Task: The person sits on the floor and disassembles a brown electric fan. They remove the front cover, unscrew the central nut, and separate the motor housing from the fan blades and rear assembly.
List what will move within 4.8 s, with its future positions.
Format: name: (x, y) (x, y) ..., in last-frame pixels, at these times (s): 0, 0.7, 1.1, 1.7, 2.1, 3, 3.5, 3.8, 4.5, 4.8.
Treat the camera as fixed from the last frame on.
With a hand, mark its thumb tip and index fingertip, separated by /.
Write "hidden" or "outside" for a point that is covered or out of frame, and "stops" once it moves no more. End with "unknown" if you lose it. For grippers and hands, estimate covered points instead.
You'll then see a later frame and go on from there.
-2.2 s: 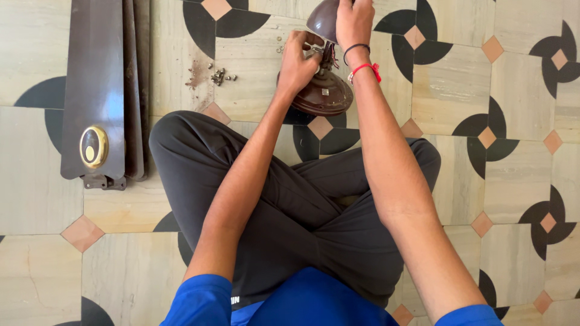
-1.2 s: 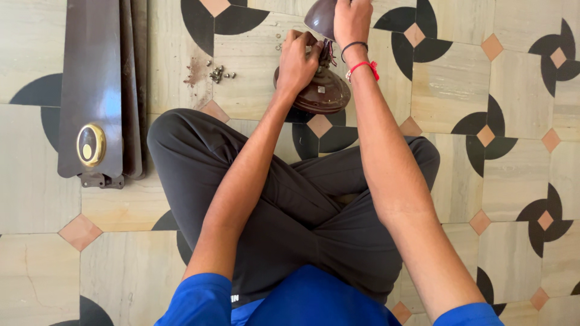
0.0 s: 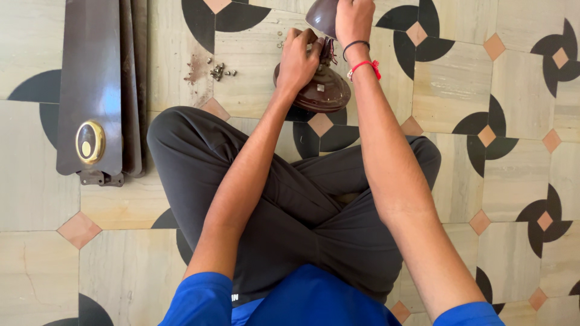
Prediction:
brown ceiling fan motor with downrod: (318, 89) (319, 88) (314, 90) (318, 92) (315, 95) (312, 100) stops
brown chipped fan canopy cup: (324, 16) (324, 18) (325, 19) (328, 26) (335, 40) (333, 63) (334, 65) (331, 63) (329, 65) (327, 59)
brown fan canopy cup: hidden hidden hidden hidden hidden (398, 11) (398, 10) (394, 9) (388, 11) (387, 7)
left hand: (319, 40)/(313, 39) (316, 39)/(313, 36) (311, 46)/(310, 42) (316, 53)/(312, 46) (314, 59)/(318, 47) (309, 74)/(321, 55) (309, 73)/(322, 54) (306, 73)/(320, 50) (303, 72)/(313, 53) (304, 67)/(310, 52)

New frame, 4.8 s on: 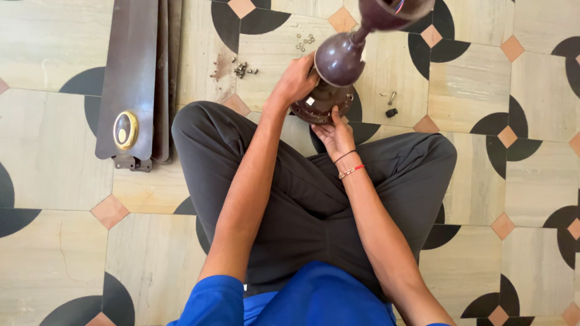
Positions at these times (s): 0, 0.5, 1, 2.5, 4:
brown ceiling fan motor with downrod: (323, 100) (328, 115) (329, 124) (332, 138) (329, 141)
brown chipped fan canopy cup: (339, 60) (347, 57) (349, 57) (335, 81) (328, 82)
brown fan canopy cup: (395, 8) (377, 3) (372, 5) (338, 30) (327, 34)
left hand: (316, 67)/(322, 53) (328, 78)/(327, 74) (330, 82)/(328, 82) (323, 103)/(321, 109) (321, 104)/(314, 112)
right hand: (335, 107)/(324, 110) (342, 131)/(328, 135) (350, 135)/(333, 146) (342, 145)/(352, 127) (332, 109)/(332, 110)

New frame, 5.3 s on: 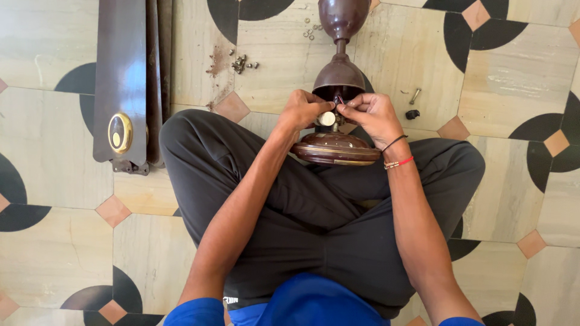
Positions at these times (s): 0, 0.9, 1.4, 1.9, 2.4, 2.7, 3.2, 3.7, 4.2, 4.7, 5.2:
brown ceiling fan motor with downrod: (335, 149) (332, 148) (330, 149) (326, 145) (335, 143) (337, 146) (363, 73) (347, 96) (356, 94) (358, 92) (361, 91)
brown chipped fan canopy cup: (339, 78) (337, 77) (336, 78) (332, 76) (339, 73) (341, 71) (385, 42) (372, 82) (365, 95) (357, 101) (356, 101)
brown fan canopy cup: (343, 15) (341, 16) (344, 18) (339, 14) (346, 9) outside outside (483, 17) (469, 34) (473, 17) (490, 51)
left hand: (332, 104)/(328, 108) (330, 103)/(324, 109) (325, 103)/(323, 101) (296, 53)/(316, 67) (302, 55)/(295, 54) (304, 50)/(295, 50) (312, 51)/(305, 50) (322, 54)/(312, 44) (331, 70)/(325, 63) (333, 106)/(325, 107) (334, 66)/(328, 64)
right hand: (343, 107)/(348, 108) (339, 107)/(344, 108) (337, 111)/(339, 113) (357, 98)/(357, 103) (333, 36)/(332, 45) (335, 19)/(343, 29) outside (414, 2)/(413, 16) (403, 18)/(403, 40) (374, 40)/(385, 56) (371, 50)/(385, 64)

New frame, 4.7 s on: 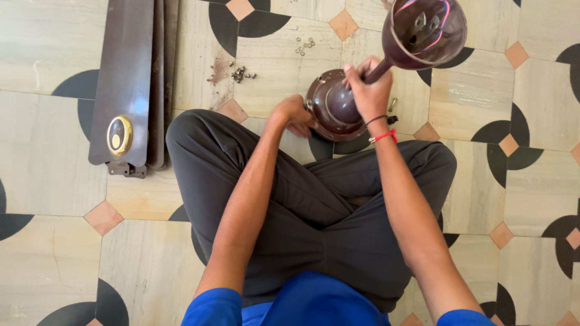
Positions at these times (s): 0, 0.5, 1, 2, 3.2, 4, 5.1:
brown fan canopy cup: (424, 32) (437, 54) (431, 58) (425, 55) (424, 57) (410, 62) (377, 36)
left hand: (314, 123)/(306, 125) (313, 91)/(306, 91) (313, 99)/(307, 105) (312, 108)/(305, 115) (304, 93)/(300, 96) (300, 98)/(295, 102) (322, 107)/(317, 82)
right hand: (349, 64)/(358, 76) (346, 73)/(358, 83) (339, 77)/(356, 74) (336, 79)/(351, 72) (338, 76)/(350, 70) (331, 83)/(343, 75) (329, 86)/(339, 85)

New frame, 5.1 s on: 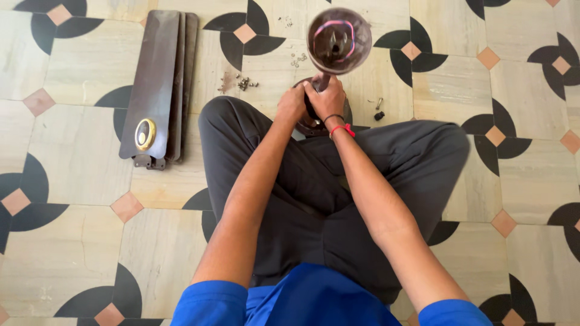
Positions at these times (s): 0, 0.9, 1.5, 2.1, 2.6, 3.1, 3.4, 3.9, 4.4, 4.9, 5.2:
brown ceiling fan motor with downrod: (316, 110) (317, 94) (318, 89) (318, 89) (318, 89) (317, 95) stops
brown chipped fan canopy cup: (317, 100) (318, 86) (319, 83) (319, 83) (319, 83) (319, 91) stops
brown fan canopy cup: (339, 41) (349, 43) (353, 22) (333, 57) (335, 58) (337, 70) (337, 72) (328, 75) (333, 76) stops
left hand: (310, 110)/(303, 91) (304, 105)/(293, 46) (357, 55)/outside (338, 77)/(327, 31) (327, 100)/(311, 29) (307, 123)/(286, 83) (303, 122)/(286, 85) (303, 121)/(285, 84) (300, 120)/(284, 78) (302, 121)/(285, 79) (303, 123)/(286, 83)
right hand: (306, 83)/(315, 82) (317, 89)/(344, 66) (375, 37)/(384, 4) (348, 66)/(351, 54) (369, 75)/(360, 70) (345, 101)/(346, 101) (345, 100)/(344, 99) (346, 98)/(346, 93) (344, 107)/(346, 101) stops

